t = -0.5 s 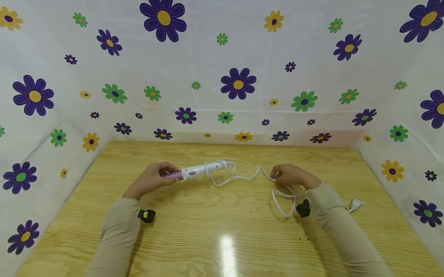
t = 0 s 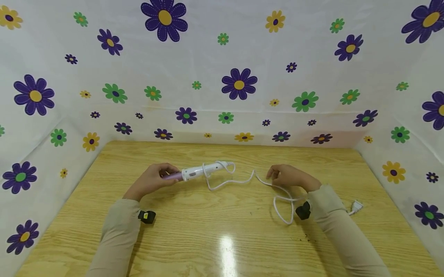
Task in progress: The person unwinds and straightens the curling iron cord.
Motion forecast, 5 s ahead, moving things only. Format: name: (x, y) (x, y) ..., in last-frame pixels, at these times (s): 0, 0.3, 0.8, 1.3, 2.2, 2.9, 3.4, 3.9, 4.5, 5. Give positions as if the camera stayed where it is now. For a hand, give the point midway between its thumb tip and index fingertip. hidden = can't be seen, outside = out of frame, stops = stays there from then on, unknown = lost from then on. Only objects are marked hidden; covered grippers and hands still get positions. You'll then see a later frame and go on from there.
white and pink curling iron: (196, 172) (195, 174) (196, 174) (195, 175) (198, 181) (187, 171) (182, 168) (182, 168) (186, 172) (184, 171)
white power cord: (268, 183) (262, 191) (257, 190) (261, 186) (252, 172) (259, 169) (275, 171) (285, 176) (280, 177) (276, 179)
left hand: (182, 176) (182, 177) (182, 178) (181, 178) (184, 182) (174, 176) stops
right hand: (270, 178) (255, 177) (239, 185) (248, 179) (255, 162) (268, 167) (285, 172) (293, 176) (285, 178) (275, 166)

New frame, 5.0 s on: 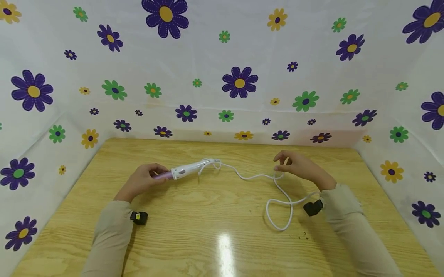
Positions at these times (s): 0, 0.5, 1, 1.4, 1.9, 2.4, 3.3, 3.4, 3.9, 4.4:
white and pink curling iron: (184, 169) (184, 170) (184, 171) (185, 171) (186, 169) (189, 173) (180, 173) (177, 172) (160, 173) (158, 176)
white power cord: (277, 177) (277, 177) (277, 177) (272, 179) (273, 181) (266, 183) (263, 170) (265, 169) (264, 166) (265, 184)
left hand: (171, 175) (171, 175) (172, 175) (172, 176) (173, 174) (174, 178) (166, 177) (163, 176) (147, 176) (144, 179)
right hand: (274, 165) (247, 160) (227, 162) (226, 167) (232, 175) (238, 166) (249, 157) (251, 158) (258, 166) (262, 166)

